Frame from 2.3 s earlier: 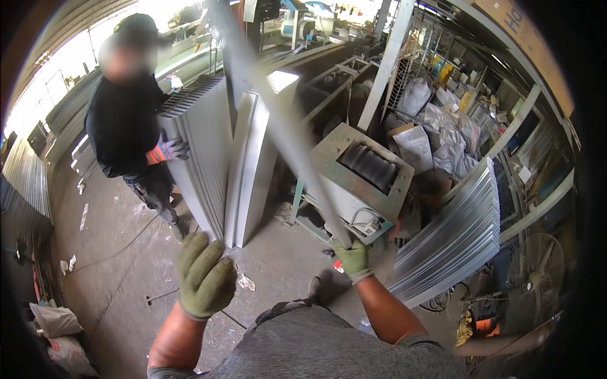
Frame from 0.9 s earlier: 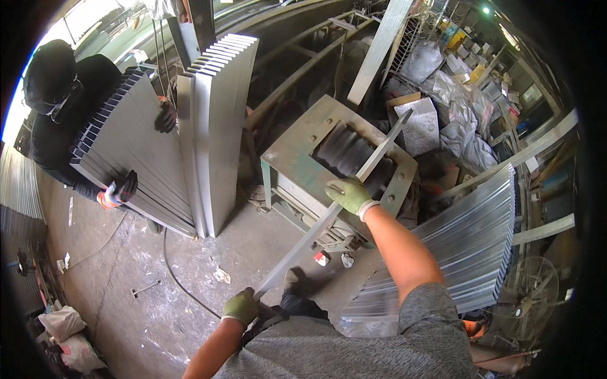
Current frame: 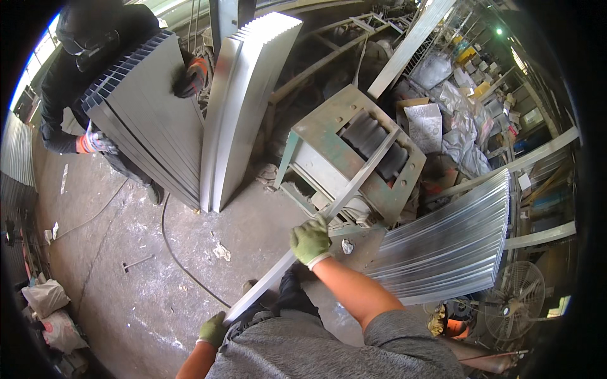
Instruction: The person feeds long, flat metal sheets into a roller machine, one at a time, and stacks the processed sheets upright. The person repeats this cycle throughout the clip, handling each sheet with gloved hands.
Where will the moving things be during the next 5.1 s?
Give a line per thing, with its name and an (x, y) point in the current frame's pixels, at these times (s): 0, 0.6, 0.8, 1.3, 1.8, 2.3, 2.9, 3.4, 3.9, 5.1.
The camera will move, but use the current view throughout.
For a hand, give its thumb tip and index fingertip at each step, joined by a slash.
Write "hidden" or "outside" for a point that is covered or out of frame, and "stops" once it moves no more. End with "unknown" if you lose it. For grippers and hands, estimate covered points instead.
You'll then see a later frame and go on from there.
long flat metal sheet: (318, 227) (341, 200) (344, 189) (345, 187) (335, 206) (310, 225) (315, 220) (314, 222) (331, 200) (295, 239)
left hand: (229, 322)/(224, 318) (263, 281)/(254, 278) (266, 272)/(259, 269) (272, 278)/(259, 275) (272, 266)/(263, 274) (232, 304)/(228, 308) (236, 295)/(231, 299) (220, 310)/(217, 313) (247, 272)/(242, 284) (212, 332)/(211, 319)
right hand: (291, 232)/(297, 234) (338, 181)/(340, 185) (339, 171)/(342, 174) (333, 171)/(334, 172) (331, 171)/(336, 180) (291, 217)/(298, 224) (296, 209)/(302, 215) (277, 232)/(283, 236) (309, 206)/(318, 211) (242, 276)/(253, 281)

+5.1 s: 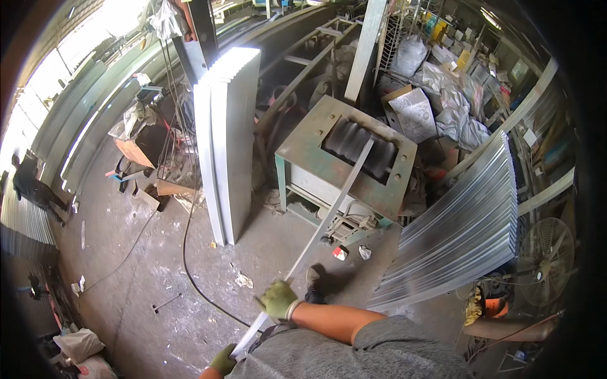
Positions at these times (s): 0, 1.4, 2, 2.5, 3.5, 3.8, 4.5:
long flat metal sheet: (305, 256) (321, 221) (307, 254) (304, 265) (303, 241) (309, 209) (254, 200)
left hand: (241, 356)/(239, 344) (279, 297)/(273, 303) (260, 326)/(256, 329) (244, 343)/(242, 346) (212, 317)/(207, 317) (226, 322)/(226, 315) (273, 242)/(243, 217)
right hand: (257, 299)/(270, 301) (300, 219)/(311, 227) (280, 255)/(291, 262) (263, 279)/(272, 282) (343, 206)/(319, 204) (358, 169)/(340, 167) (285, 198)/(286, 200)

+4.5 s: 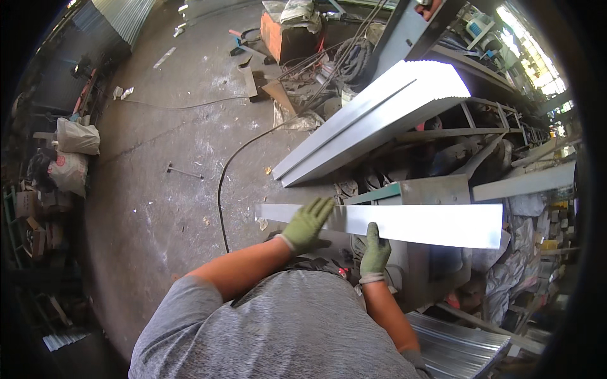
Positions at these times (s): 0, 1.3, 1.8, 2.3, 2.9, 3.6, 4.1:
long flat metal sheet: (365, 221) (356, 131) (360, 126) stops
long flat metal sheet: hidden hidden hidden hidden (369, 372) (373, 377) (387, 372)
left hand: (327, 239)/(329, 200) (336, 174)/(331, 148) (313, 202)/(314, 188) (264, 209)/(264, 200) (276, 203)/(274, 197) (291, 239)/(290, 225) (283, 262)/(287, 240)
right hand: (374, 226)/(370, 223) (370, 155)/(372, 162) (357, 166)/(360, 168) (339, 275)/(340, 279) (382, 368)/outside (381, 375)/outside (398, 358)/(410, 359)

